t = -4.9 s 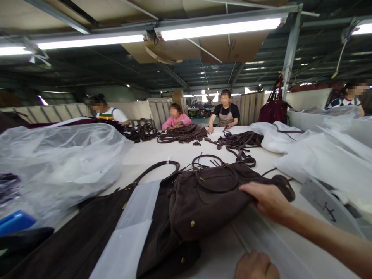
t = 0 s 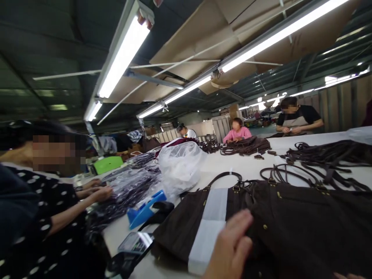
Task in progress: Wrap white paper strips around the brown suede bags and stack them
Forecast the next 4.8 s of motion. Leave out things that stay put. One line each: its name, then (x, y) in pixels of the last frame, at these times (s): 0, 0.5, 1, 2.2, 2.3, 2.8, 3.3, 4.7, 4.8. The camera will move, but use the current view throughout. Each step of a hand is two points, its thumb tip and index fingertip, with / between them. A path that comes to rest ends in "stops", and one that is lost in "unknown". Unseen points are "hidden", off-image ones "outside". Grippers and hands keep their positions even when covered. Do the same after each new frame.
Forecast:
brown suede bag: (308, 231) (308, 231) (332, 223) (338, 233) (335, 229) (337, 210) (340, 233) (348, 229) (332, 217)
left hand: (246, 240)/(246, 218) (223, 224)/(222, 214) outside (275, 261)/(290, 250) (288, 265)/(313, 253) (292, 226)/(301, 211) outside/(320, 253) (317, 199)/(309, 193) (307, 183)/(299, 178)

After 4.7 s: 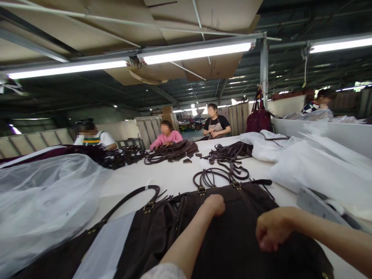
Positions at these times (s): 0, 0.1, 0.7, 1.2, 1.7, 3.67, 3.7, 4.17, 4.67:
brown suede bag: (244, 232) (236, 224) (233, 216) (235, 209) (231, 218) (243, 192) (243, 192) (246, 187) (241, 191)
small white paper strip: hidden hidden hidden hidden hidden hidden hidden (326, 136) (309, 119)
left hand: (227, 206)/(223, 202) (222, 191)/(216, 188) (213, 183)/(210, 179) (230, 178)/(231, 177) (213, 178)/(209, 176) unknown
right hand: (267, 248)/(266, 255) (250, 210)/(250, 216) (232, 181)/(232, 176) (230, 169)/(227, 163) (230, 180)/(231, 172) unknown

